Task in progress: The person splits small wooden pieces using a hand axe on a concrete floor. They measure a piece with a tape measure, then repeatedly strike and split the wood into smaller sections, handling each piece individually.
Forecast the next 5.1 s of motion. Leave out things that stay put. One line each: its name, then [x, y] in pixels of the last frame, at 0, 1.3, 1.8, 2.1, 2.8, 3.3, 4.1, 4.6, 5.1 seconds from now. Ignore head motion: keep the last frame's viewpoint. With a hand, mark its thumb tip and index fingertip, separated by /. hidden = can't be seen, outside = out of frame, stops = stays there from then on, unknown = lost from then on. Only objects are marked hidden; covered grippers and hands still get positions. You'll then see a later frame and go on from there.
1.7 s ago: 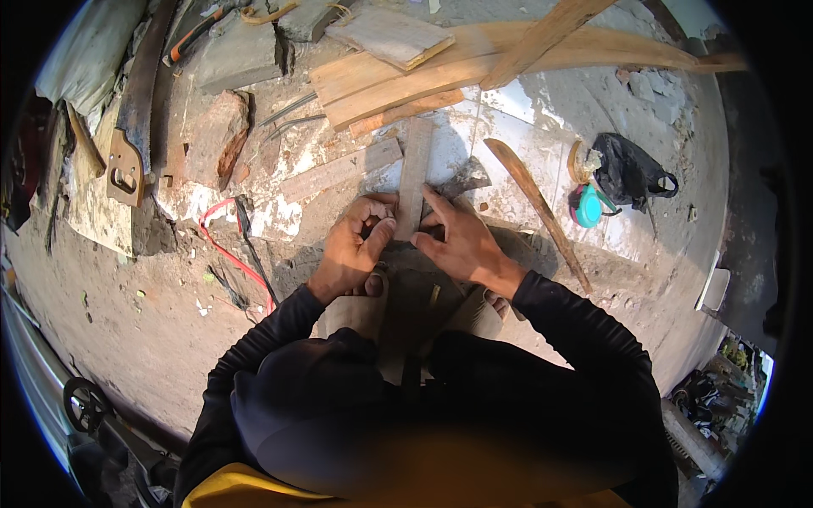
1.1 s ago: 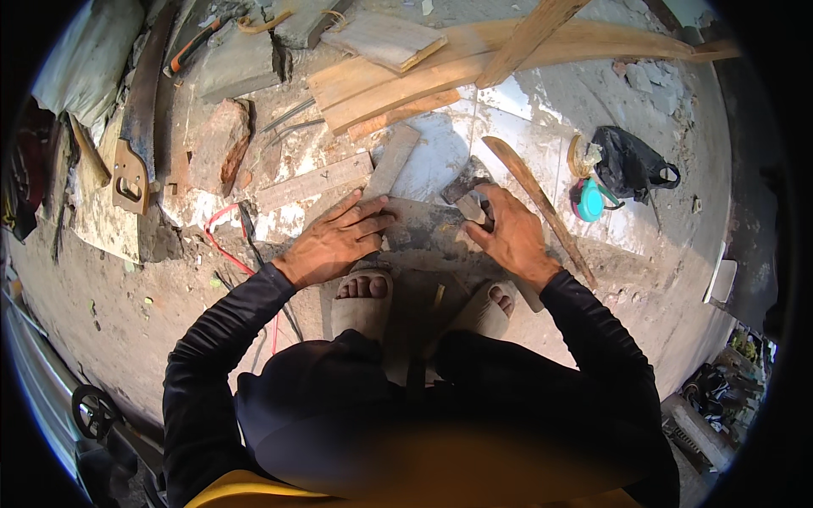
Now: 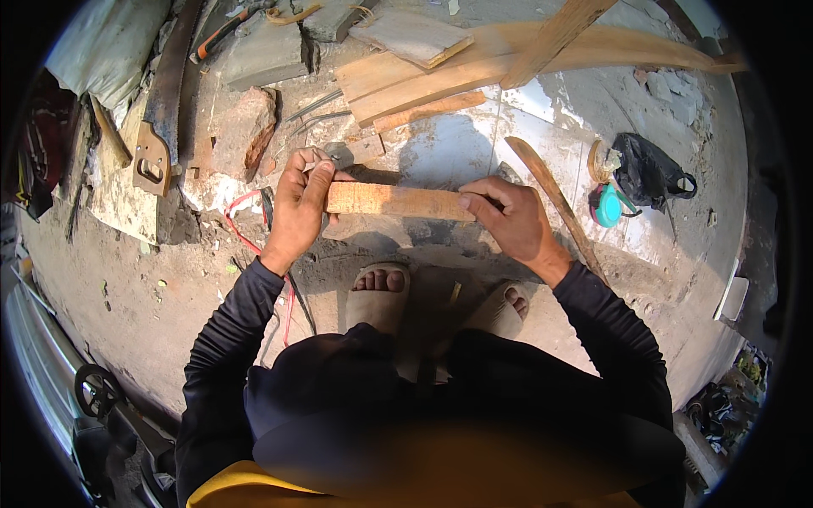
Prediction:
short orange-brown wooden slat: [400, 201] [429, 190] [422, 167] [423, 167] [419, 170] [415, 171] stops
hand axe with wooden handle: [514, 222] [514, 222] [514, 222] [523, 230] [546, 214] [532, 198] [521, 197] [518, 202] [525, 214]
left hand: [327, 162]/[328, 166] [380, 222]/[383, 212] [385, 181]/[385, 170] [381, 172]/[377, 162] [447, 161]/[452, 153] [449, 166]/[454, 158] [449, 172]/[455, 159] [433, 189]/[431, 156] [434, 187]/[434, 157]
right hand: [465, 203]/[468, 194] [479, 187]/[480, 156] [490, 187]/[493, 156] [517, 254]/[533, 234] [530, 250]/[519, 234] [521, 244]/[530, 206] [517, 235]/[528, 195] [516, 240]/[528, 200] [513, 238]/[529, 203]

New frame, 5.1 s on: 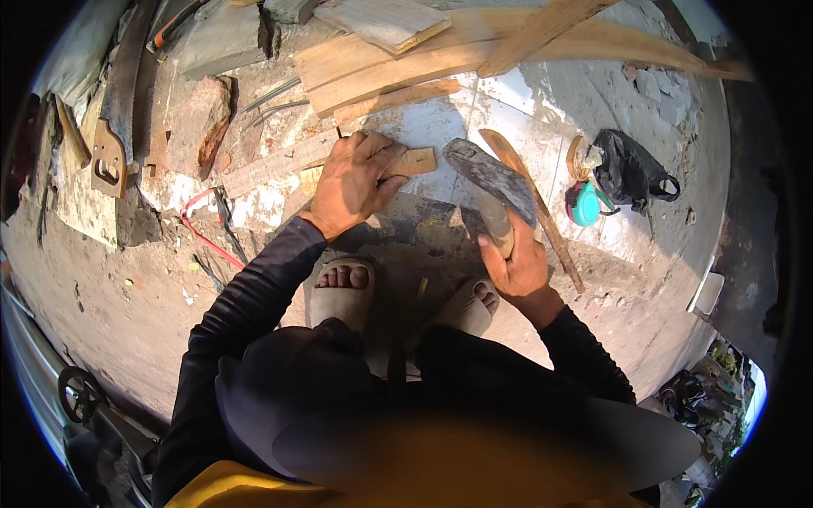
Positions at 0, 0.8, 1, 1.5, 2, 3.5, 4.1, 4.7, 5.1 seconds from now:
hand axe with wooden handle: [498, 218] [462, 207] [468, 205] [474, 222] [474, 222] [491, 209] [457, 211] [449, 212] [455, 206]
black plastic bag: [631, 169] [631, 169] [631, 169] [609, 159] [605, 158] [632, 172] stops
left hand: [400, 181]/[401, 148] [389, 181]/[392, 146] [386, 179]/[393, 145] [380, 178]/[383, 147] [385, 182]/[389, 148] [379, 166]/[380, 156] stops
right hand: [483, 239]/[502, 204] [461, 235]/[477, 216] [468, 226]/[480, 232] [645, 175]/[646, 171] [635, 180]/[636, 176] [491, 247]/[506, 229] [458, 248]/[474, 212] [455, 247]/[469, 211] [458, 239]/[473, 209]

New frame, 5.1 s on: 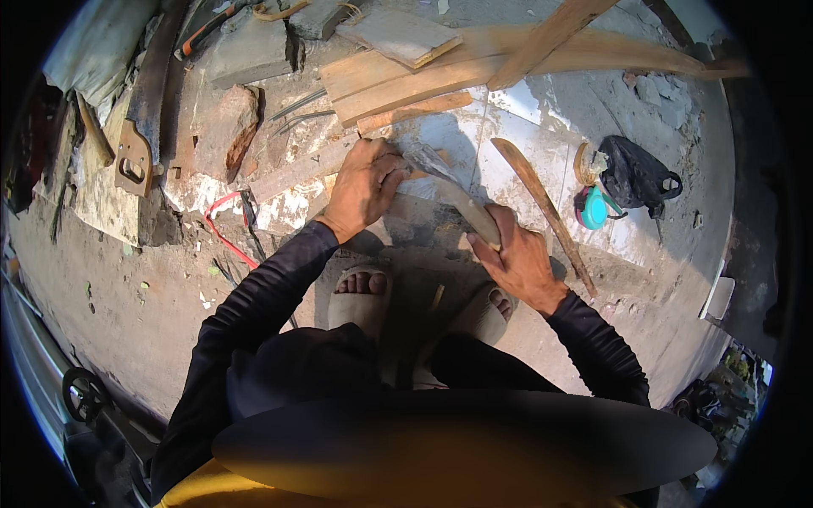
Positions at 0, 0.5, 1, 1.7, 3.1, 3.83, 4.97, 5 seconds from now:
short pale grey wooden slat: [302, 168] [302, 168] [310, 162] [335, 120] [335, 113] [365, 103] [327, 113] [327, 113]
hand axe with wooden handle: [470, 210] [468, 211] [493, 232] [388, 203] stops
teal and pink tape measure: [592, 208] [592, 208] [592, 208] [592, 208] [592, 208] [592, 208] [335, 204] [328, 214]
left hand: [402, 176]/[402, 164] [399, 176]/[399, 165] [345, 201]/[343, 172] [306, 151]/[291, 123] [295, 146]/[273, 105] [324, 138]/[310, 94] [332, 247]/[328, 160] [321, 247]/[320, 168]
right hand: [474, 242]/[487, 213] [473, 239]/[487, 216] [501, 257]/[517, 253] [462, 133]/[463, 104] [393, 93]/[406, 87] [387, 98]/[404, 86] [316, 248]/[312, 189] [303, 249]/[300, 199]

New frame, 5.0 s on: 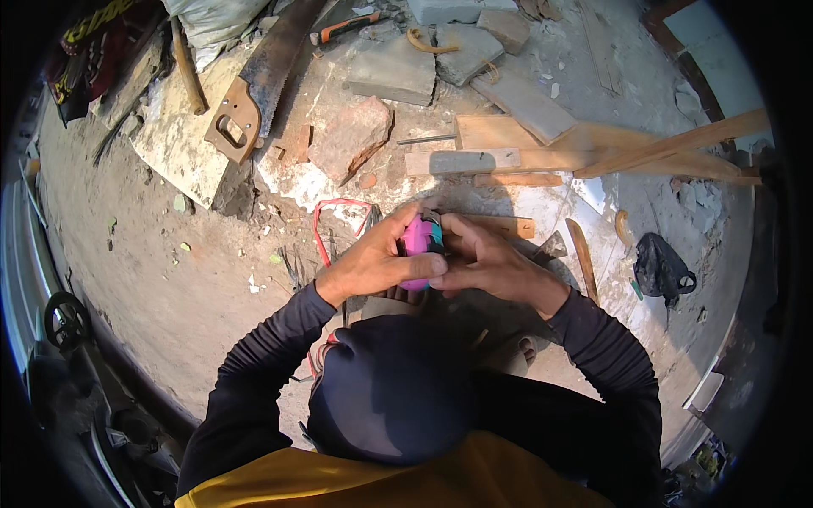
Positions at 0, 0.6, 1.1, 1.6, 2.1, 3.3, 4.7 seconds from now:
teal and pink tape measure: [422, 244] [317, 261] [259, 246] [261, 224] [260, 214] [261, 214] [260, 206]
left hand: [439, 276]/[442, 206] [349, 242]/[350, 244] [285, 223]/[283, 227] [282, 215]/[295, 208] [281, 206]/[292, 202] [281, 210]/[296, 202] [290, 189]/[293, 195]
right hand: [434, 274]/[425, 228] [481, 203]/[488, 207] [485, 188]/[478, 188] [524, 161]/[531, 158] [521, 161]/[521, 163] [510, 174]/[509, 147] [511, 167]/[509, 143]

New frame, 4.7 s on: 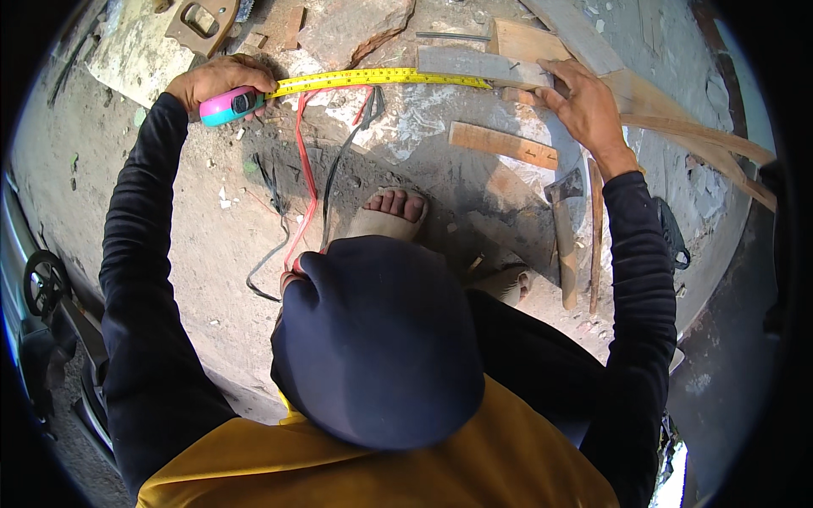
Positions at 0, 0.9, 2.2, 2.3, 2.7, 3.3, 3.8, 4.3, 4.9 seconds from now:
hand axe with wooden handle: [565, 235] [565, 235] [565, 235] [565, 235] [561, 237] [580, 135] [627, 136] [609, 132] [579, 129]
teal and pink tape measure: [231, 105] [293, 213] [311, 198] stops
left hand: [270, 84]/[273, 92] [305, 201]/[288, 188] [489, 85]/[499, 50] stops
right hand: [545, 89]/[547, 63] [538, 91]/[537, 64] [573, 137]/[579, 116] [569, 211]/[580, 203] [559, 272]/[575, 259] [575, 171]/[586, 160] [597, 169]/[616, 148] [585, 161]/[606, 145] [575, 158]/[590, 149]

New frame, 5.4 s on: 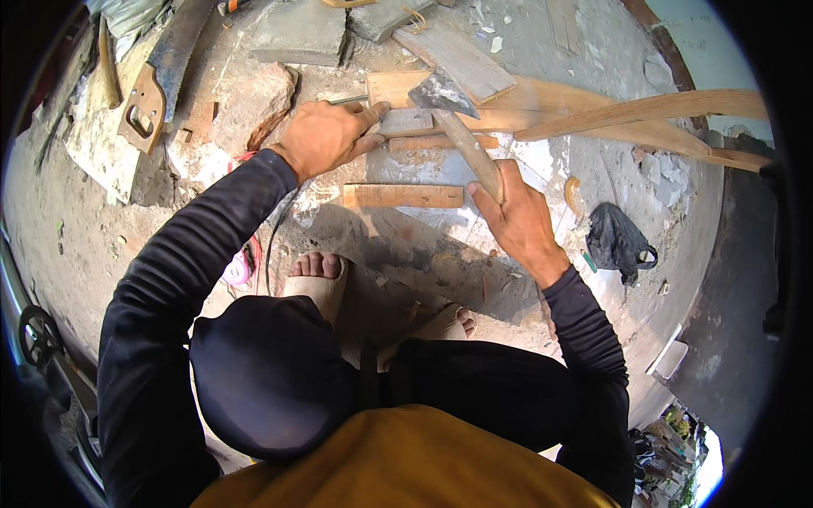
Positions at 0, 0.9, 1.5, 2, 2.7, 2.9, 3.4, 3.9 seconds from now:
hand axe with wooden handle: [473, 152] [472, 161] [466, 154] [450, 162] [442, 143] [441, 155] [439, 161] [431, 156]
left hand: [381, 140]/[382, 104] [377, 137]/[378, 100] [380, 141]/[383, 104] [378, 142]/[361, 112] [386, 138]/[365, 108] [381, 139]/[366, 106] [373, 142]/[364, 103] [377, 140]/[362, 112]
right hand: [475, 192]/[495, 176] [473, 196]/[492, 185] [471, 183]/[492, 167] [463, 197]/[478, 179] [459, 186]/[478, 156] [457, 193]/[477, 174] [454, 196]/[475, 180] [449, 193]/[474, 178]

